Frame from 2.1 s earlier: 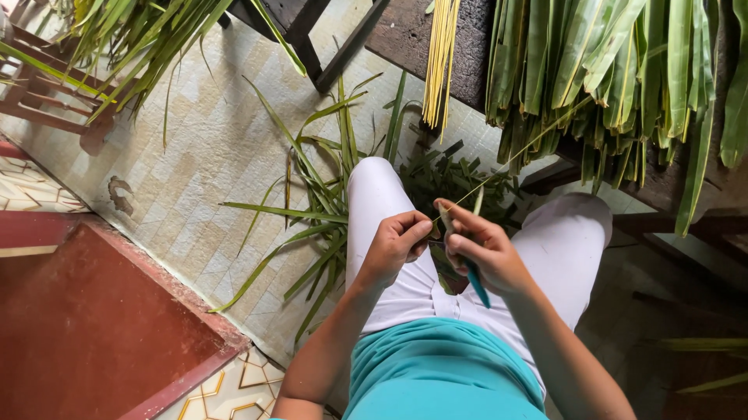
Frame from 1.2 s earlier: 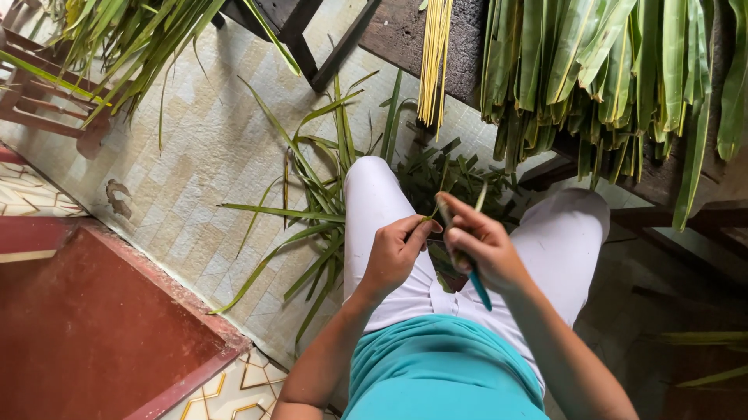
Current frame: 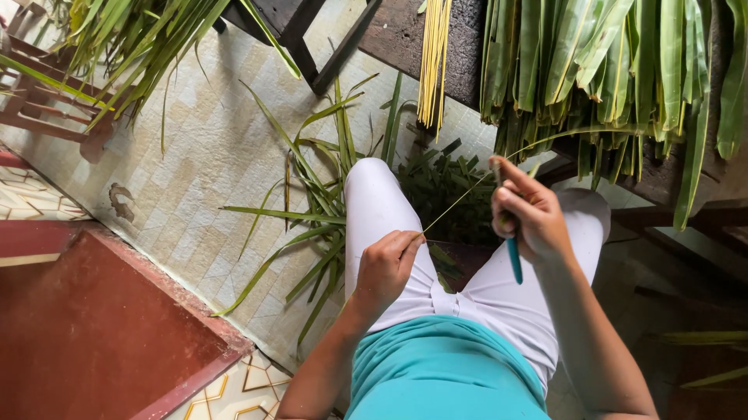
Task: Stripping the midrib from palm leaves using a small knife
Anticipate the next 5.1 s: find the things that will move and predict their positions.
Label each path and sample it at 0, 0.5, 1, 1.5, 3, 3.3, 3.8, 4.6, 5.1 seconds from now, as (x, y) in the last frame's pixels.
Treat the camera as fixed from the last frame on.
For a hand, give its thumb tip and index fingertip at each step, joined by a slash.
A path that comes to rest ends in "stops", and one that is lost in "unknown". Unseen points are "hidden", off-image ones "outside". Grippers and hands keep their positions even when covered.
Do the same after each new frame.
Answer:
small knife with teal handle: (507, 229) (476, 254) (481, 258) (506, 234) (498, 232) (468, 262) stops
left hand: (420, 237)/(425, 239) (428, 231)/(430, 231) (412, 226)/(416, 212) (412, 233)/(419, 217) (420, 237)/(431, 245) (424, 227)/(434, 240) (422, 228)/(438, 222) (423, 210)/(443, 205) (439, 217)/(443, 233)
right hand: (502, 188)/(500, 153) (463, 224)/(458, 192) (466, 224)/(463, 189) (504, 192)/(500, 158) (488, 194)/(482, 156) (458, 230)/(452, 197) (459, 231)/(453, 194) (457, 238)/(453, 195) (457, 241)/(447, 205)

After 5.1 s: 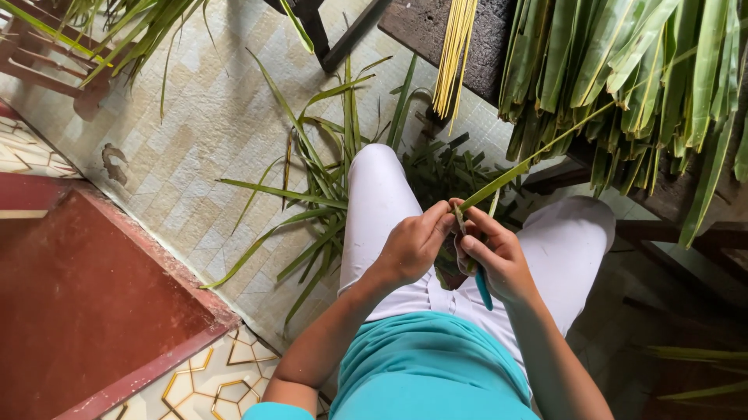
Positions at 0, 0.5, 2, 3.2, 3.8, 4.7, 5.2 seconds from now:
small knife with teal handle: (472, 259) (472, 256) (471, 248) (518, 220) (486, 245) (508, 232) (457, 266)
palm leaf with thin midrib: (482, 194) (479, 198) (486, 208) (472, 202) (465, 199) (468, 200) (465, 207)
left hand: (454, 213)/(454, 230) (448, 217)/(448, 211) (457, 213)/(456, 208) (431, 231)/(436, 222) (438, 224)/(440, 223) (427, 231)/(433, 212) (429, 227)/(436, 208)
right hand: (467, 238)/(460, 201) (463, 238)/(459, 196) (462, 238)/(466, 205) (517, 190)/(523, 158) (480, 220)/(480, 184) (507, 201)/(508, 164) (448, 244)/(448, 211)

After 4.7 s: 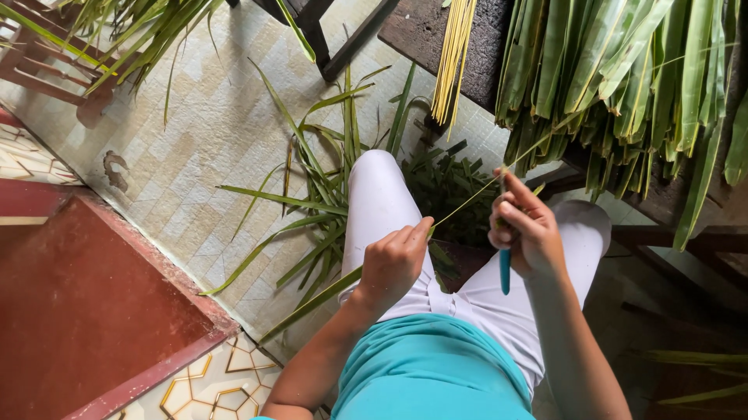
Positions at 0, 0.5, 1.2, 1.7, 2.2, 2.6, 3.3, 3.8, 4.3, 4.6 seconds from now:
small knife with teal handle: (505, 234) (455, 268) (494, 242) (489, 244) (466, 262) (456, 268) (470, 257) (493, 250) (515, 233) (465, 268)
left hand: (425, 233)/(430, 215) (426, 230)/(433, 211) (425, 234)/(434, 222) (425, 239)/(434, 234) (428, 231)/(437, 249) (433, 230)/(441, 253) (425, 239)/(431, 252) (422, 240)/(432, 251) (427, 248)/(436, 259) (430, 241)/(441, 249)
right hand: (503, 204)/(503, 167) (446, 247)/(445, 214) (485, 211)/(483, 176) (481, 212)/(475, 184) (456, 238)/(453, 207) (446, 250)/(442, 217) (463, 232)/(457, 203) (485, 219)/(480, 189) (514, 195)/(510, 166) (459, 240)/(455, 213)

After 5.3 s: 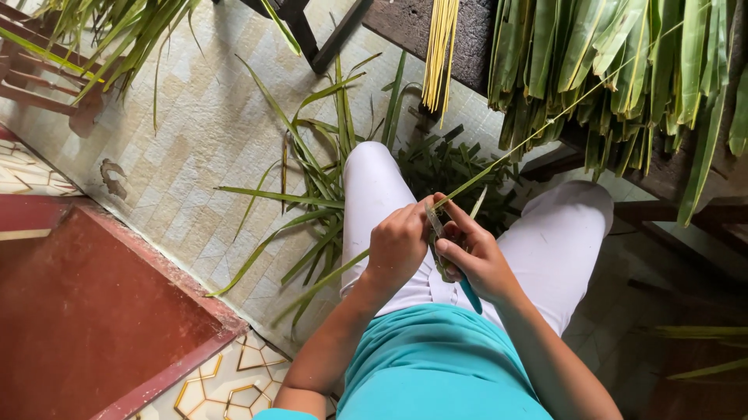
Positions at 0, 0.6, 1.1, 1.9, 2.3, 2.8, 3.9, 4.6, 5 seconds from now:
small knife with teal handle: (453, 261) (453, 245) (481, 229) (465, 239) (465, 236) (470, 251) (466, 254) (503, 229) (452, 271)
left hand: (430, 215)/(433, 196) (444, 219)/(433, 210) (428, 224)/(432, 210) (433, 207)/(439, 194) (420, 218)/(425, 201) (423, 211)/(430, 194) (418, 226)/(421, 222) (410, 232)/(414, 217) (415, 228)/(419, 216)
right hand: (440, 242)/(440, 198) (444, 223)/(442, 191) (472, 206)/(469, 179) (451, 218)/(449, 188) (450, 211)/(451, 179) (456, 223)/(441, 195) (453, 226)/(444, 198) (497, 190)/(491, 157) (439, 245)/(432, 216)

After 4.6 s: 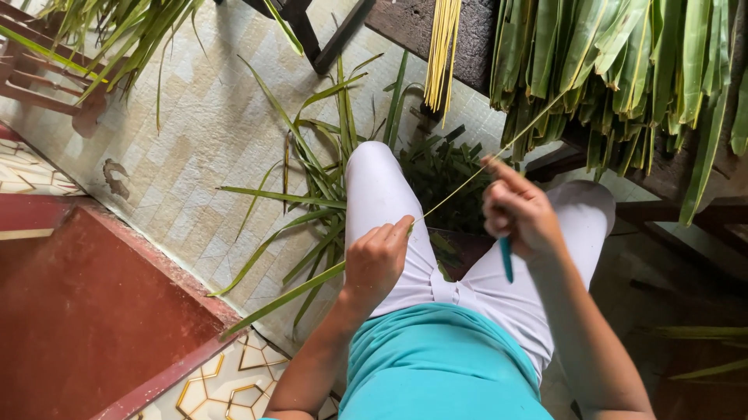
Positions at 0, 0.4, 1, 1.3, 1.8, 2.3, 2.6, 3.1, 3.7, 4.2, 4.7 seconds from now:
small knife with teal handle: (501, 228) (450, 270) (470, 251) (486, 236) (458, 262) (491, 234) (449, 262) (451, 252) (478, 233) (477, 228) (474, 228)
left hand: (408, 231)/(412, 216) (413, 227)/(417, 215) (423, 230)/(426, 248) (422, 238)/(431, 242) (423, 226)/(429, 240) (419, 232)/(428, 235) (418, 221)/(427, 206) (437, 221)/(430, 209) (433, 220)/(437, 211) (429, 225)/(432, 216) (424, 217)/(428, 209)
right hand: (495, 189)/(488, 155) (437, 245)/(430, 215) (460, 226)/(453, 193) (479, 203)/(467, 172) (444, 240)/(437, 209) (480, 202)/(473, 169) (434, 245)/(434, 202) (439, 231)/(437, 197) (467, 214)/(463, 190) (469, 207)/(468, 181) (461, 206)/(463, 171)

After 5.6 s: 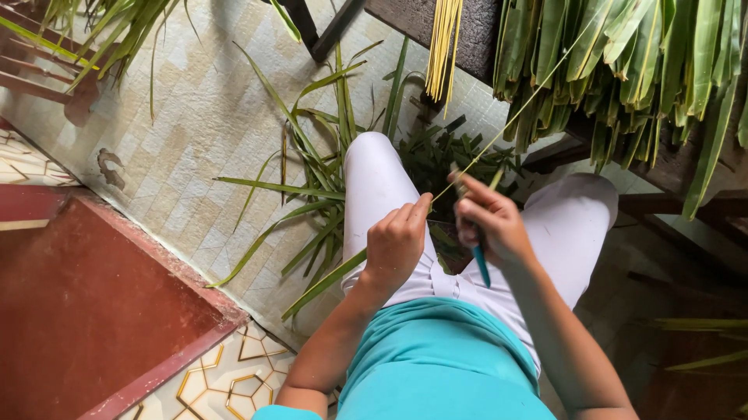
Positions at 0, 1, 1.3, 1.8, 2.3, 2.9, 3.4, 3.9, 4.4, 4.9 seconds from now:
small knife with teal handle: (472, 231) (459, 250) (512, 206) (513, 210) (496, 219) (457, 250) (454, 238) (464, 233) (466, 228) (481, 219)
palm leaf with thin midrib: (448, 188) (453, 189) (464, 187) (466, 187) (462, 186) (457, 183) (460, 187) (464, 183) (460, 176) (455, 180)
left hand: (421, 210)/(430, 193) (426, 218)/(435, 224) (423, 231)/(433, 238) (417, 233)/(428, 243) (421, 231)/(429, 238) (426, 217)/(428, 224) (441, 211)/(433, 200) (436, 207)/(437, 203) (436, 200)/(439, 191) (428, 216)/(437, 208)
right hand: (463, 204)/(459, 173) (448, 227)/(441, 195) (507, 167)/(502, 135) (513, 171)/(506, 138) (490, 190)/(485, 154) (441, 233)/(436, 190) (447, 217)/(443, 184) (452, 217)/(452, 189) (455, 206)/(453, 179) (469, 194)/(468, 165)

